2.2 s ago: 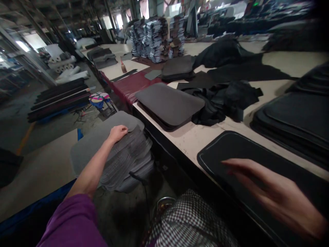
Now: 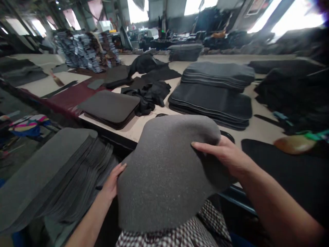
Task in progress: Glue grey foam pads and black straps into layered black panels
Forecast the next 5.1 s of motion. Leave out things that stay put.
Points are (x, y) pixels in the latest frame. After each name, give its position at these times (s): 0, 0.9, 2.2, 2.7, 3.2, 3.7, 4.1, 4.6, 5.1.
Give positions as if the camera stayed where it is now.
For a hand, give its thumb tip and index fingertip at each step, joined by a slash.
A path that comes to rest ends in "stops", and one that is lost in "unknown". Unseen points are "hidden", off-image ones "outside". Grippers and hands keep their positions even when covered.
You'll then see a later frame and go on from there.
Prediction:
grey foam pad: (170, 172) (196, 156) (190, 139) stops
left hand: (127, 166)/(129, 163) (158, 132)/(156, 128) (163, 124)/(161, 121) (163, 124)/(162, 121) (160, 124)/(159, 116) (187, 153)/(188, 136) (170, 141)/(172, 129) (168, 140)/(172, 130) (167, 141)/(173, 130)
right hand: (194, 143)/(192, 142) (250, 172)/(250, 171) (231, 149)/(230, 146) (230, 149)/(229, 146) (225, 152)/(220, 145) (223, 154)/(217, 148) (223, 153)/(217, 147) (279, 150)/(275, 147) (282, 137)/(315, 136)

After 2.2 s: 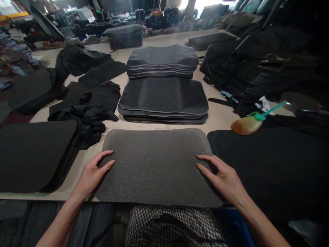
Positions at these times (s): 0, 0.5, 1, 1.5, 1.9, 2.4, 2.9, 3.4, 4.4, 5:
glue squeeze bottle with green nozzle: (247, 125) (247, 125) (247, 125) (247, 125) (247, 125) (247, 125) (245, 120) (212, 131) (118, 161) (108, 166)
left hand: (113, 161)/(112, 153) (115, 160)/(114, 152) (111, 160)/(107, 147) (155, 200)/(150, 167) (131, 183)/(130, 160) (129, 179)/(131, 159) (129, 177)/(132, 159) (130, 176)/(132, 160) (141, 188)/(138, 166) (140, 196)/(137, 169)
right hand: (200, 165)/(198, 158) (199, 164)/(197, 157) (196, 170)/(188, 158) (194, 171)/(187, 162) (194, 171)/(186, 162) (242, 153)/(236, 146) (235, 123)/(256, 114) unknown

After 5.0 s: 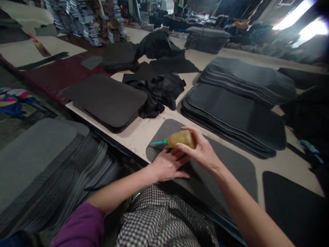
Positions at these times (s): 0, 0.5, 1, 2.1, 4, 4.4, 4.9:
glue squeeze bottle with green nozzle: (180, 140) (176, 145) (180, 137) hidden outside (202, 175) (210, 185)
left hand: (190, 178)/(190, 157) (188, 176)/(187, 156) (189, 175)/(190, 157) (190, 164)/(188, 145) (182, 149)/(183, 141) (159, 152)/(156, 150) (156, 151)/(153, 148)
right hand: (177, 145)/(181, 129) (173, 152)/(176, 136) (177, 143)/(179, 129) unknown

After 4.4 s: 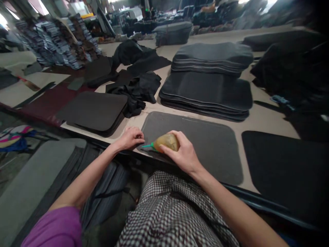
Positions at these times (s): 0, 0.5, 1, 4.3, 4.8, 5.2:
glue squeeze bottle with green nozzle: (166, 143) (173, 146) (254, 172) (290, 119) stops
black fabric strap: hidden hidden hidden (115, 71) (132, 72) (134, 99)
left hand: (145, 141)/(142, 140) (143, 142)/(140, 139) (143, 140)/(138, 137) (113, 63)/(109, 61) (132, 65)/(128, 59) (136, 99)/(137, 90)
right hand: (161, 145)/(167, 136) (167, 150)/(172, 141) (260, 177)/(263, 162) (239, 131)/(232, 129) (224, 140)/(219, 138) unknown

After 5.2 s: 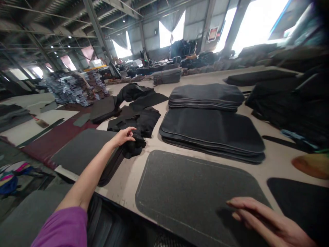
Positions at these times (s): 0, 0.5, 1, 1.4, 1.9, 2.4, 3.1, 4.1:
black fabric strap: (134, 139) (114, 114) (228, 242) outside outside (246, 219) (242, 214) (234, 210)
left hand: (136, 140)/(137, 130) (107, 107)/(106, 103) (185, 213)/(199, 216) outside/(225, 234) (227, 196)/(226, 191) (225, 168)/(229, 164) (223, 167)/(228, 164) (229, 183)/(224, 169)

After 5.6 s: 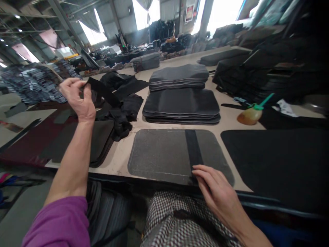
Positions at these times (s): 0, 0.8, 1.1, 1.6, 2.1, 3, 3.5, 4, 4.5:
black fabric strap: hidden (158, 162) (154, 152) (154, 151) (154, 151) (152, 153) (153, 152) (153, 151) (150, 153)
right hand: (200, 179)/(193, 172) (167, 173)/(165, 165) (157, 166)/(158, 165) (156, 164)/(157, 166) (156, 167)/(157, 168) (151, 171)/(151, 173) (149, 176)/(147, 174) (157, 177)/(149, 173) (156, 180)/(152, 177)

